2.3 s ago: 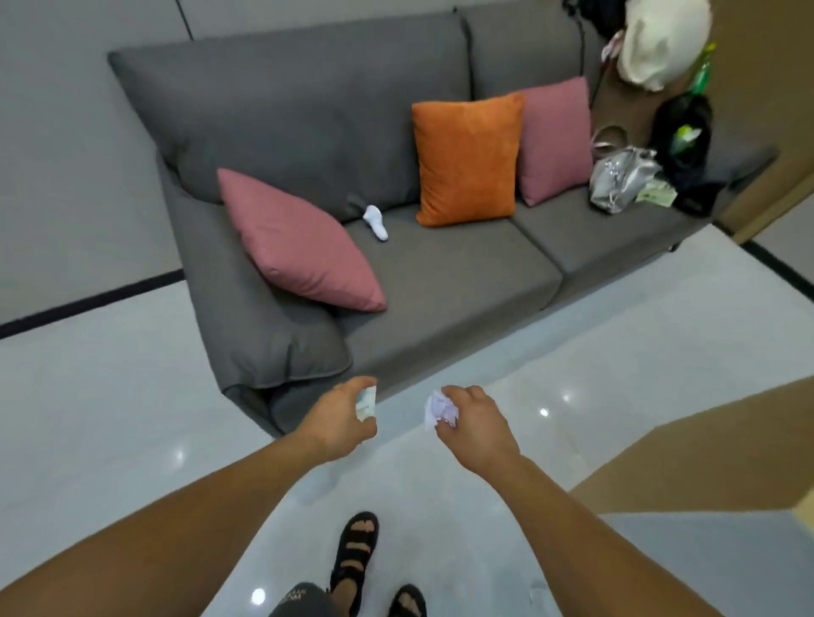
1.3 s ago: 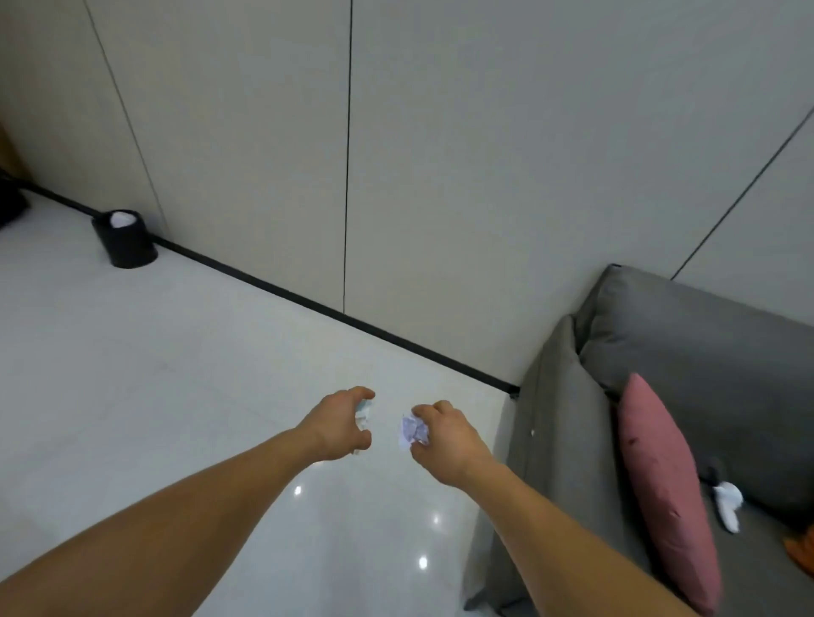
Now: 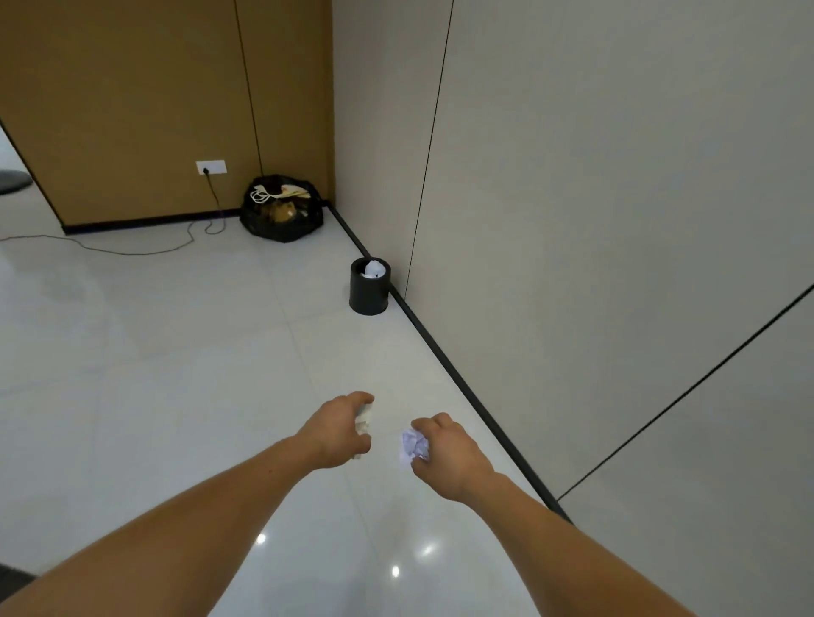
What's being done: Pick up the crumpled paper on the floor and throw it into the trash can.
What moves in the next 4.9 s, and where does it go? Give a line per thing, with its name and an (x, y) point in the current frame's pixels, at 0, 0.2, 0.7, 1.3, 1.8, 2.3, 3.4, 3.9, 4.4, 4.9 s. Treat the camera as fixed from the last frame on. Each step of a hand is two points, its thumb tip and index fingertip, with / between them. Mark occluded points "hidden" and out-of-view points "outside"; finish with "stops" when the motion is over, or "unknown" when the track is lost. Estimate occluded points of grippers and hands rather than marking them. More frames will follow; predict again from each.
crumpled white paper: (362, 421) (375, 359) (358, 259) (342, 196) (355, 173) (362, 203) hidden hidden hidden hidden
crumpled lavender paper ball: (413, 445) (416, 380) (390, 265) (366, 205) (374, 183) (374, 205) hidden hidden hidden hidden
left hand: (365, 438)/(368, 395) (377, 371)/(379, 339) (363, 267)/(360, 249) (343, 200)/(345, 190) (356, 177)/(357, 169) (362, 202)/(365, 201) (373, 223)/(379, 218) (383, 179)/(399, 176) (394, 185)/(421, 184) (349, 249)/(380, 258)
right hand: (417, 454)/(414, 423) (418, 385)/(416, 364) (394, 267)/(389, 255) (367, 205)/(365, 199) (375, 183)/(374, 179) (372, 205)/(376, 203) (380, 229)/(392, 226) (387, 186)/(405, 185) (382, 211)/(403, 218) (324, 277)/(331, 296)

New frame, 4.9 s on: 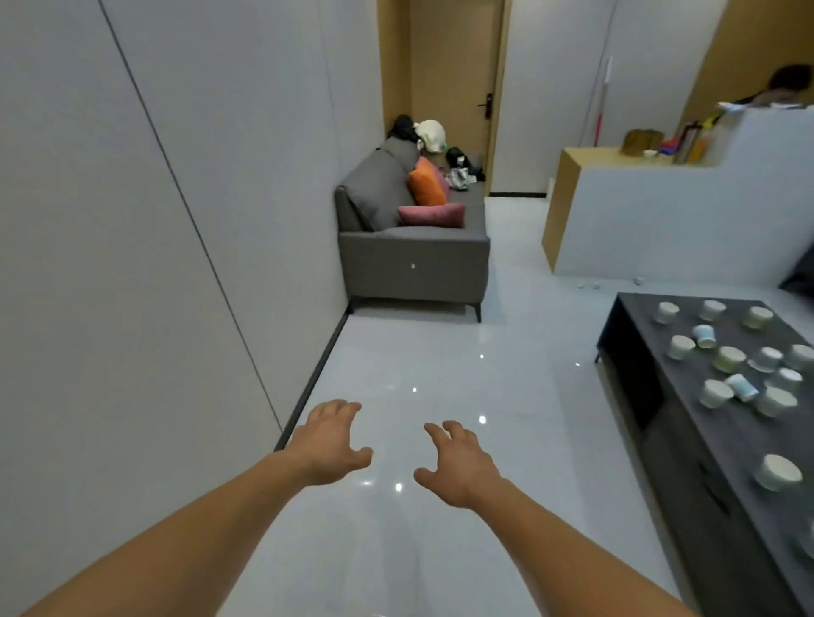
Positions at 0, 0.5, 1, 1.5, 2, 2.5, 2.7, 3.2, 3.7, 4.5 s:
left hand: (372, 447)/(356, 398) (446, 328)/(437, 303) (522, 274)/(518, 256) (554, 235)/(550, 223) (577, 207)/(576, 199) (613, 190)/(611, 184) (620, 188)/(619, 183) (659, 185)/(662, 183) (679, 221)/(675, 222) (640, 309)/(637, 308)
right hand: (417, 468)/(429, 421) (486, 358)/(501, 332) (538, 290)/(552, 273) (568, 246)/(579, 234) (592, 224)/(602, 217) (626, 205)/(636, 200) (633, 202)/(643, 198) (665, 200)/(680, 199) (690, 235)/(696, 235) (651, 326)/(650, 324)

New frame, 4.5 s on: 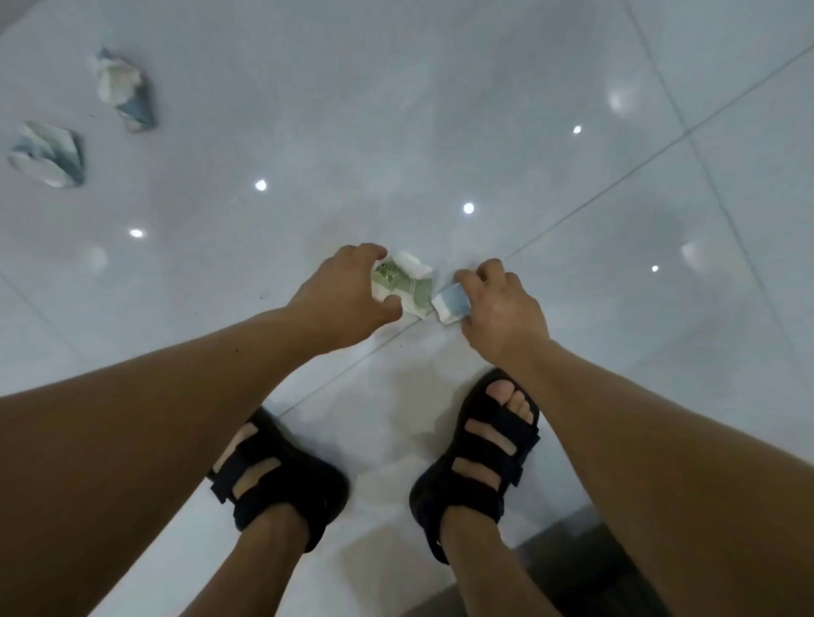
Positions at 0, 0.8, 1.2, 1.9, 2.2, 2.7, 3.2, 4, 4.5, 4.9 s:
crumpled green and white paper cup: (402, 281) (384, 287) (357, 269) hidden hidden hidden hidden hidden hidden hidden
crumpled blue paper: (452, 302) (267, 306) (209, 278) hidden hidden hidden hidden hidden hidden hidden
left hand: (399, 297)/(383, 246) (271, 306)/(269, 282) (209, 274)/(208, 259) unknown
right hand: (473, 314)/(462, 271) (397, 326)/(370, 254) (381, 271)/(352, 245) unknown

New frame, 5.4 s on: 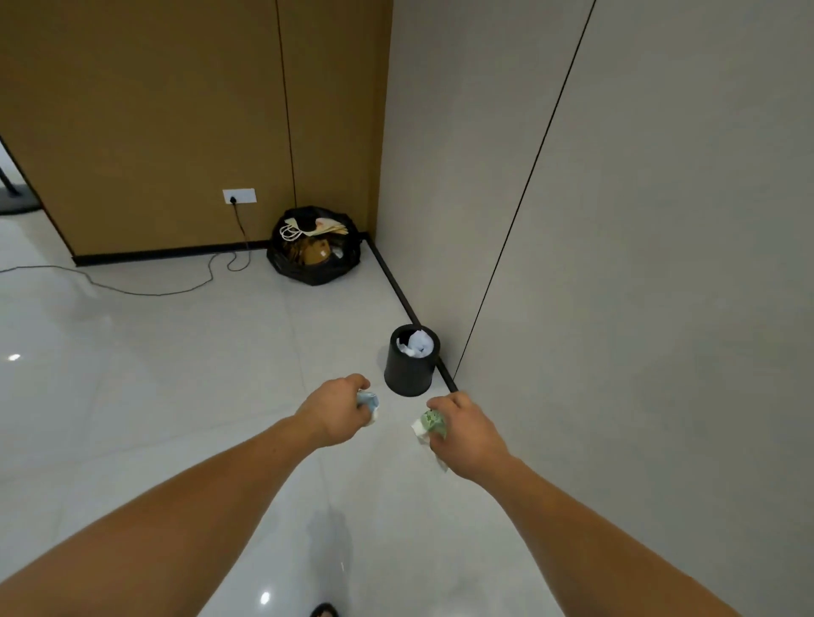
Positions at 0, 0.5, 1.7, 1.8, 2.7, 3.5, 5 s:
crumpled green and white paper cup: (430, 424) (436, 306) (423, 323) (419, 329) (425, 266) hidden hidden
crumpled blue paper: (368, 402) (404, 284) (415, 324) (411, 331) (416, 264) hidden hidden
left hand: (371, 401)/(367, 384) (403, 282)/(403, 279) (417, 316)/(417, 317) (415, 326)/(414, 322) (432, 254)/(436, 247) (516, 336)/(553, 337) unknown
right hand: (435, 430)/(428, 402) (439, 312)/(437, 298) (423, 323)/(427, 320) (418, 328)/(424, 325) (443, 264)/(459, 260) (495, 355)/(540, 370) unknown

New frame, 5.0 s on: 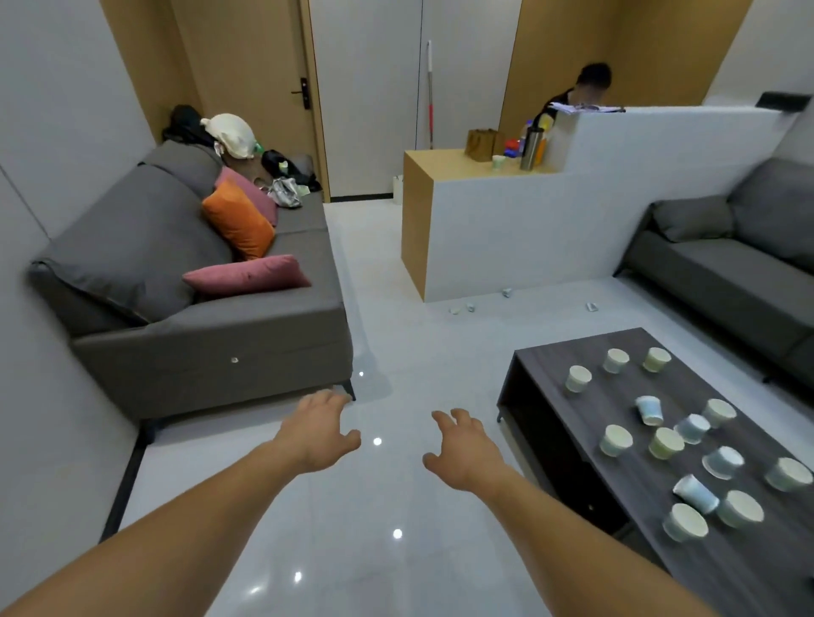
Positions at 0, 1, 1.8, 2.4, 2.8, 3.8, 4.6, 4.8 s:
crushed blue and white paper cup: (454, 310) (454, 310) (454, 310) (454, 310) (454, 310) (461, 306) (434, 304) (417, 281)
crushed mostly white paper cup: (471, 308) (471, 308) (471, 308) (471, 308) (471, 308) (471, 308) (448, 302) (431, 275)
left hand: (358, 429)/(347, 392) (449, 237)/(446, 226) (464, 197)/(460, 193) (461, 216)/(449, 218) (464, 268)/(454, 270) (468, 302)/(464, 301) (441, 298)/(434, 298) (426, 274)/(416, 274)
right hand: (427, 453)/(436, 408) (476, 264)/(485, 251) (486, 212)/(489, 204) (480, 224)/(473, 220) (476, 271)/(469, 268) (468, 307)/(458, 299) (451, 301)/(441, 298) (435, 276)/(423, 272)

